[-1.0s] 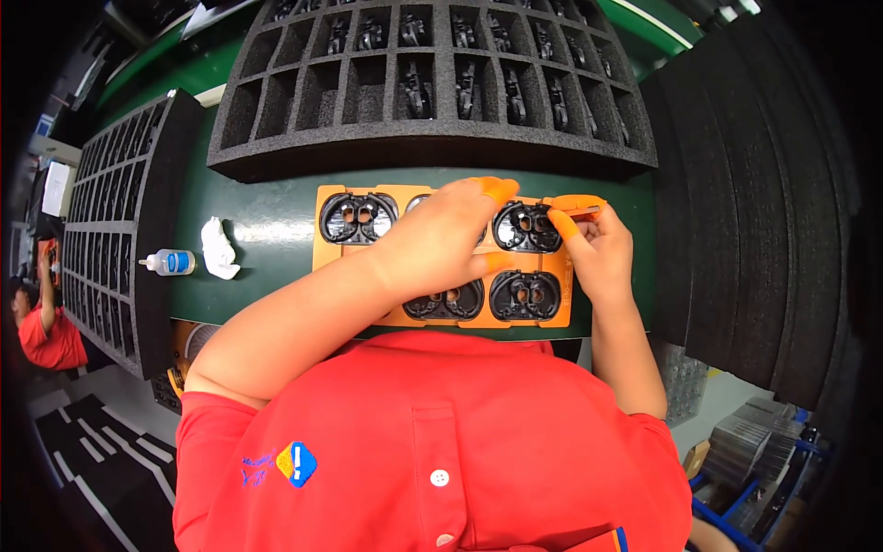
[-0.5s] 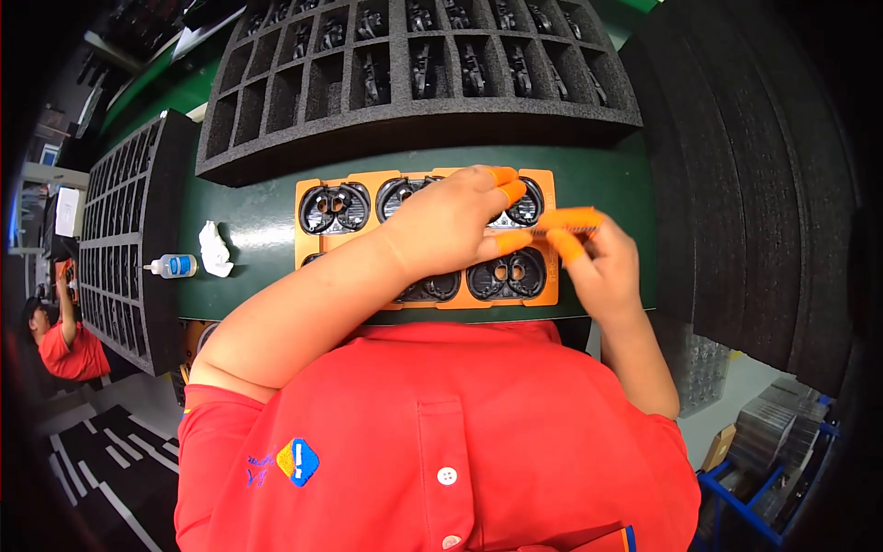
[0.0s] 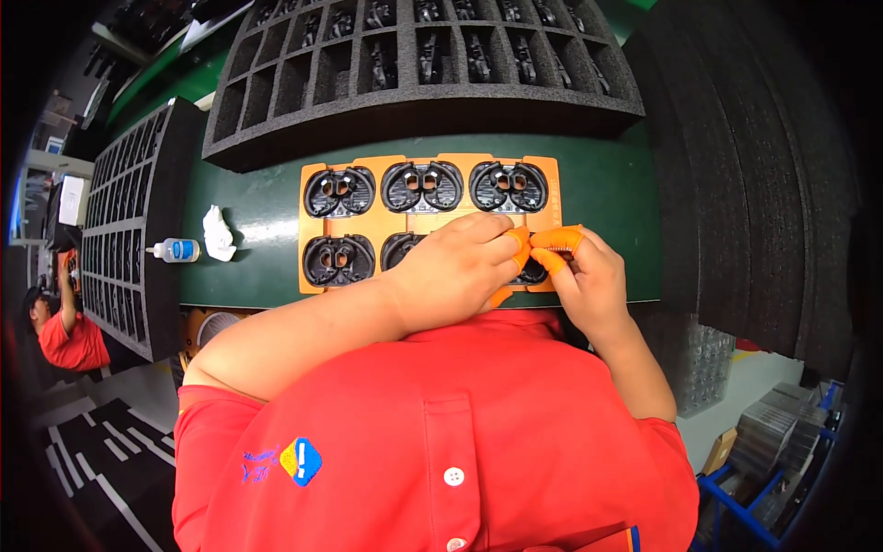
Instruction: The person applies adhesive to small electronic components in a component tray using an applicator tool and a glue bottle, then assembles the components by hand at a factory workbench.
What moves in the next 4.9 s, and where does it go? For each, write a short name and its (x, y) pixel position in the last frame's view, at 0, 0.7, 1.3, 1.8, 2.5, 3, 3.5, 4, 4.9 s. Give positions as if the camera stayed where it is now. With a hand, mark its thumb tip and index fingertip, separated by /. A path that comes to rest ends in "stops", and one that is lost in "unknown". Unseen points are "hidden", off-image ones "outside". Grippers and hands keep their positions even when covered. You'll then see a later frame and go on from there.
short stick of small metal pieces: (552, 248) hidden hidden hidden hidden (394, 235) hidden hidden hidden
left hand: (501, 293)/(521, 256) (444, 288)/(464, 208) (436, 286)/(447, 209) (432, 280)/(436, 262) (360, 296)/(348, 219) (362, 287)/(345, 223) (371, 300)/(365, 285) (349, 308)/(323, 238) (348, 315)/(328, 237)
right hand: (544, 252)/(543, 242) (525, 258)/(514, 244) (502, 264)/(492, 245) (472, 251)/(468, 237) (445, 252)/(427, 240) (391, 245)/(383, 228) (389, 251)/(381, 244) (370, 258)/(353, 249) outside

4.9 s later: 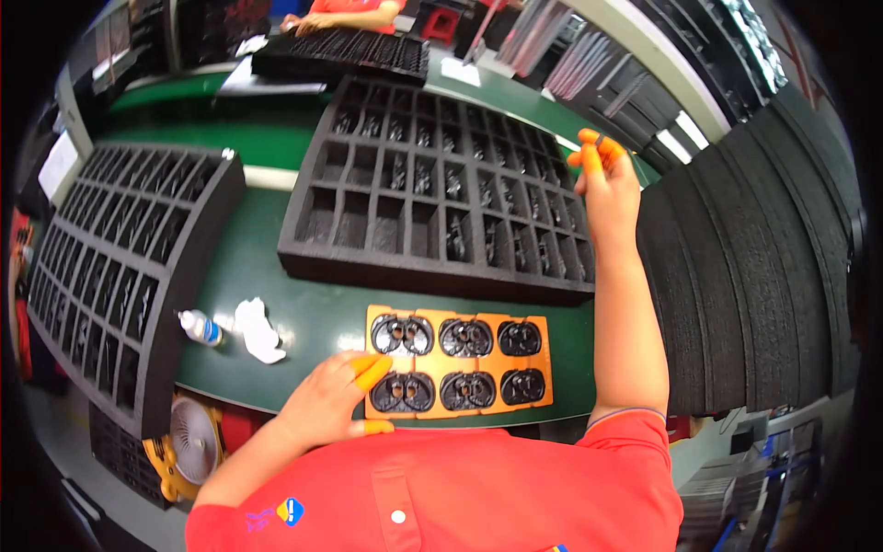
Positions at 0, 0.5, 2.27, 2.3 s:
left hand: (386, 430)/(387, 363) (374, 416)/(380, 365) (376, 428)/(366, 351) (376, 431)/(363, 349)
right hand: (585, 147)/(581, 137) (589, 133)/(587, 128) (549, 345)/(552, 334) (553, 351)/(554, 341)

